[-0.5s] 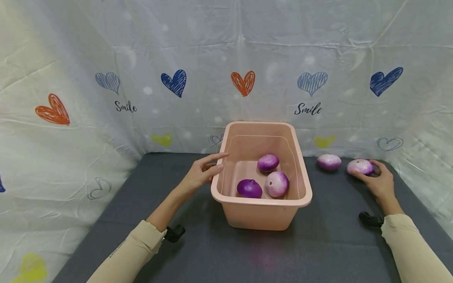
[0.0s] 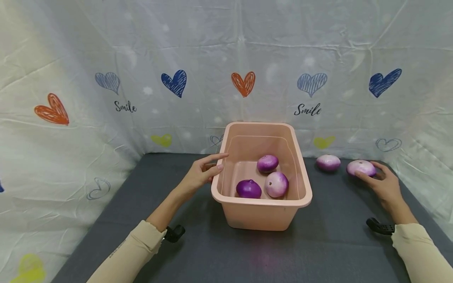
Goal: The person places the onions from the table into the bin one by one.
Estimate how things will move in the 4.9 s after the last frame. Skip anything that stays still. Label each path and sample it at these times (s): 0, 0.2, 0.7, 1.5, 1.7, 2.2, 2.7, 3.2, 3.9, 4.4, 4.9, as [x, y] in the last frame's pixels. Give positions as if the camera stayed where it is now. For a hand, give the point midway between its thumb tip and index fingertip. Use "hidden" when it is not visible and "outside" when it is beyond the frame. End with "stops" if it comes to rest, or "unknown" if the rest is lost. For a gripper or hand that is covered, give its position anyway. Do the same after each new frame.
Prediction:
large pale purple onion: [361, 168] [362, 168] [357, 166] [334, 160] [331, 153] [314, 140] [297, 139] [267, 198] stops
right hand: [345, 166] [345, 166] [345, 165] [321, 158] [317, 151] [301, 138] [284, 137] [283, 139] [301, 146] [315, 156] [323, 160]

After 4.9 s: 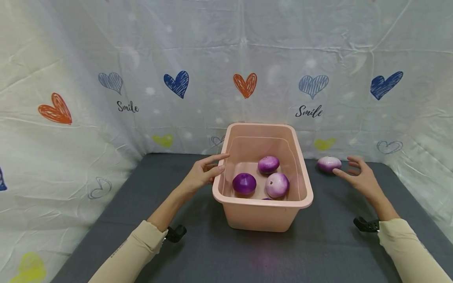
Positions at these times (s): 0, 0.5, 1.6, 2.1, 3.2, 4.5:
pale purple onion: [329, 164] [329, 164] [336, 166] [338, 166] [346, 165] [306, 151]
right hand: [324, 162] [320, 161] [320, 163] [324, 163] [331, 163] [292, 149]

